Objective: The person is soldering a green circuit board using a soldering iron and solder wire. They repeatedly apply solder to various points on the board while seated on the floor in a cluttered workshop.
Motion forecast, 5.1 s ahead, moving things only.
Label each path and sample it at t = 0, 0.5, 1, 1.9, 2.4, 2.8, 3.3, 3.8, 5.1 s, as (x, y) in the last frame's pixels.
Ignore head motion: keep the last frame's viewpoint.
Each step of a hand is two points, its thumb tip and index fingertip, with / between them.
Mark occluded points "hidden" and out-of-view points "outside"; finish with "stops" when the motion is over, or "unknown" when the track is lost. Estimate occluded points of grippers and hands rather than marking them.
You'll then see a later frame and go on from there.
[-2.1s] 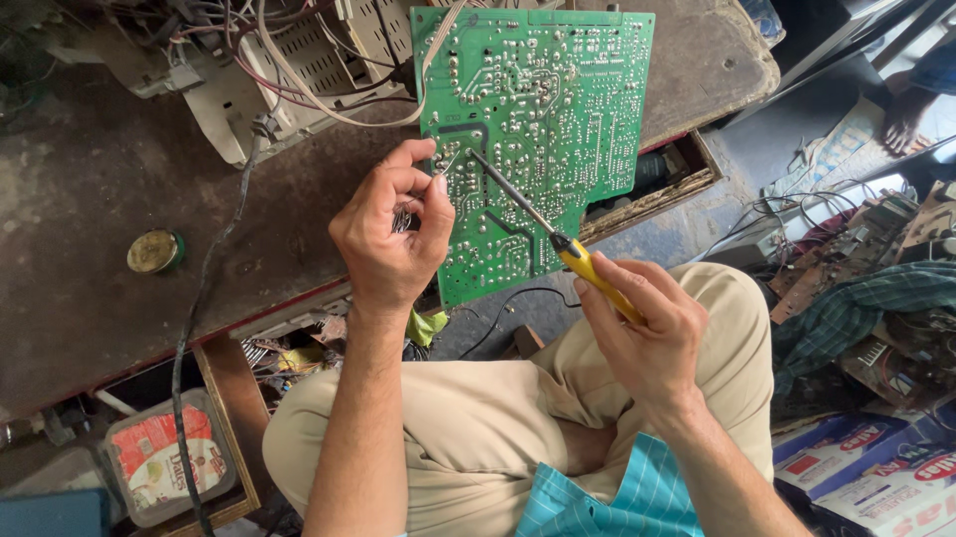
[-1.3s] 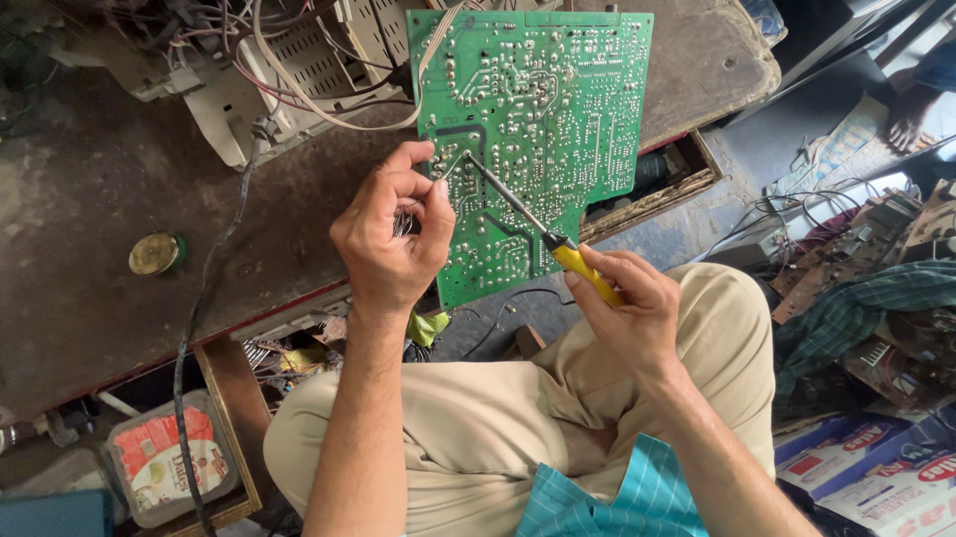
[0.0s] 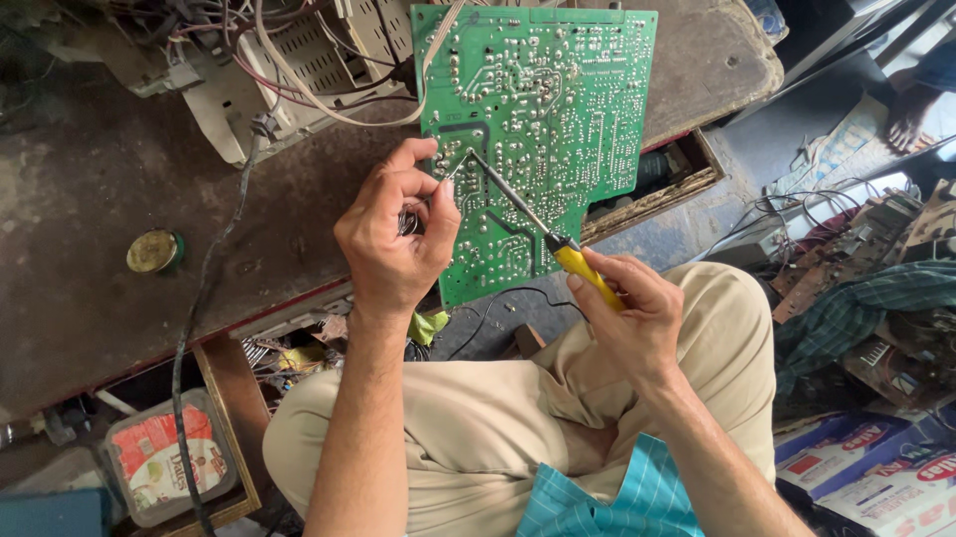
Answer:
yellow-handled soldering iron: (556, 243) (611, 158) (606, 106) (611, 203) (572, 234) (561, 240) (557, 244) (569, 242) (609, 112)
right hand: (575, 280)/(585, 252) (654, 168)/(653, 163) (696, 98)/(673, 99) (640, 244)/(646, 216) (597, 271)/(605, 239) (584, 280)/(589, 249) (580, 283)/(586, 254) (599, 285)/(605, 256) (650, 119)/(660, 92)

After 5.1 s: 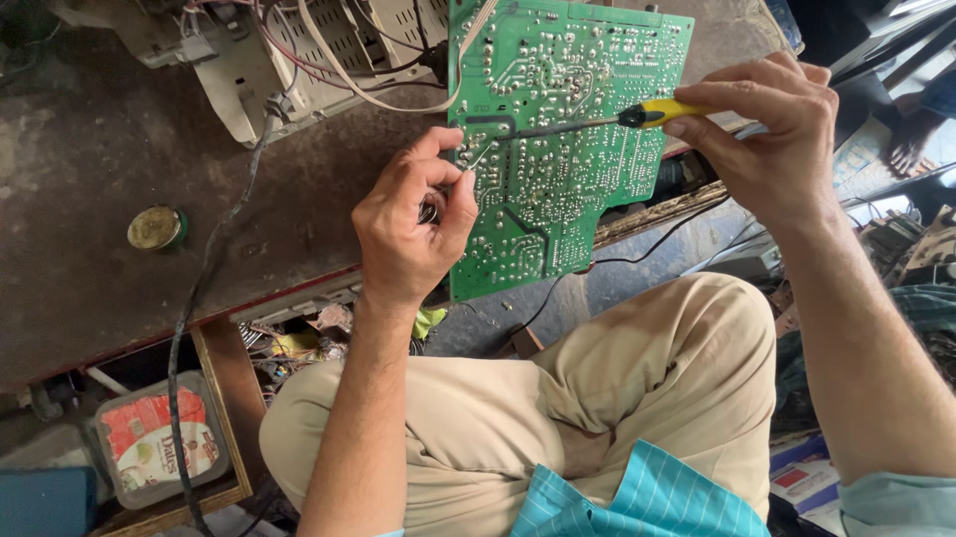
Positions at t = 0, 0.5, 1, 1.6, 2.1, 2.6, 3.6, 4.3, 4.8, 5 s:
yellow-handled soldering iron: (632, 116) (628, 104) (627, 104) (630, 132) (593, 221) (586, 233) (580, 238) (559, 243) (558, 243) (571, 236)
coil of solder wire: (429, 210) (430, 210) (430, 210) (428, 208) (423, 210) (424, 211) (418, 210) (410, 187) (406, 174) (406, 173)
green circuit board: (556, 134) (556, 134) (556, 134) (556, 134) (556, 134) (556, 134) (556, 134) (535, 141) (541, 142) (544, 141)
left hand: (468, 173)/(452, 178) (470, 172)/(454, 177) (471, 173)/(456, 173) (468, 167)/(453, 169) (464, 166)/(448, 169) (464, 166)/(448, 169) (456, 171)/(442, 168) (406, 175)/(399, 158) (432, 189)/(419, 141) (430, 188)/(418, 144)
right hand: (673, 126)/(686, 100) (665, 107)/(676, 81) (664, 111)/(676, 80) (671, 141)/(683, 120) (626, 258)/(630, 224) (612, 272)/(621, 243) (602, 275)/(609, 247) (582, 283)/(590, 255) (582, 284)/(590, 257) (593, 279)/(604, 254)

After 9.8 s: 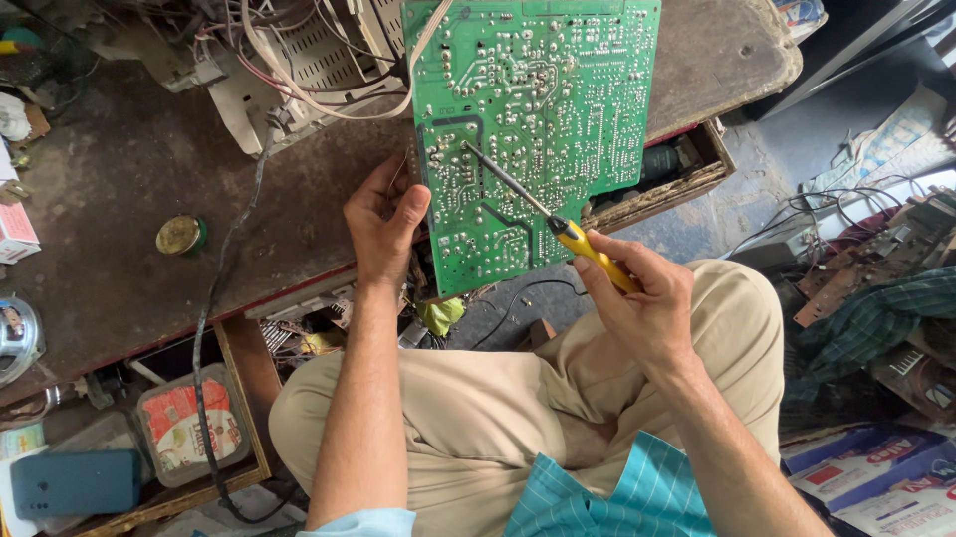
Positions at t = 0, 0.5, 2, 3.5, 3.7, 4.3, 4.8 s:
yellow-handled soldering iron: (557, 225) (585, 222) (610, 213) (695, 181) (706, 179) (585, 219) (558, 229)
coil of solder wire: (399, 175) (397, 175) (480, 353) (130, 273) (133, 271) (432, 214) (430, 217)
left hand: (422, 190)/(414, 148) (419, 193)/(405, 146) (514, 326)/(508, 315) (155, 246)/(153, 243) (166, 239)/(165, 239) (455, 180)/(441, 177) (450, 188)/(436, 185)
right hand: (583, 261)/(592, 235) (607, 262)/(619, 236) (556, 293)/(580, 257) (621, 250)/(655, 222) (630, 249)/(664, 221) (605, 264)/(618, 237) (587, 266)/(593, 237)

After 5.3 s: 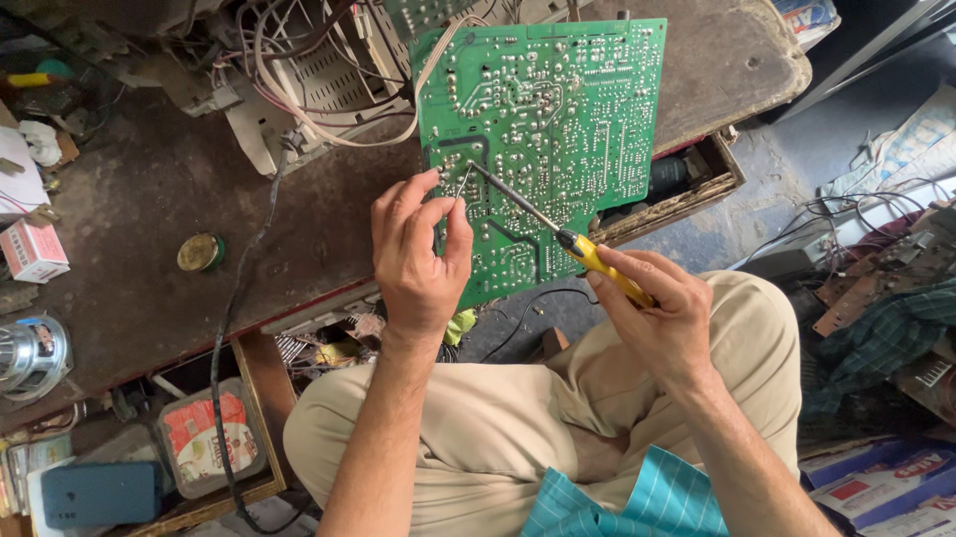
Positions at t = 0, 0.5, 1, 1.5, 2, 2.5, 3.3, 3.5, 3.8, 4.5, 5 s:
yellow-handled soldering iron: (568, 240) (560, 240) (553, 232) (566, 225) (556, 231) (552, 237) (564, 221) (575, 201) (576, 191) (629, 199) (644, 235)
coil of solder wire: (441, 234) (432, 230) (417, 226) (423, 224) (425, 225) (423, 223) (423, 222) (423, 220) (423, 220) (419, 224) hidden
left hand: (458, 201)/(447, 200) (450, 199)/(438, 200) (439, 194)/(426, 197) (442, 193)/(429, 195) (445, 194)/(432, 197) (443, 192)/(432, 193) (445, 192)/(432, 195) (443, 191)/(430, 193) (443, 191)/(430, 193) (439, 193)/(428, 194) (464, 333)/(463, 328)
right hand: (596, 277)/(600, 248) (588, 276)/(590, 246) (580, 265)/(584, 239) (593, 259)/(596, 234) (582, 267)/(587, 239) (579, 270)/(582, 245) (594, 252)/(594, 225) (611, 223)/(610, 199) (613, 209)/(609, 184) (648, 234)/(657, 208) (623, 279)/(628, 262)

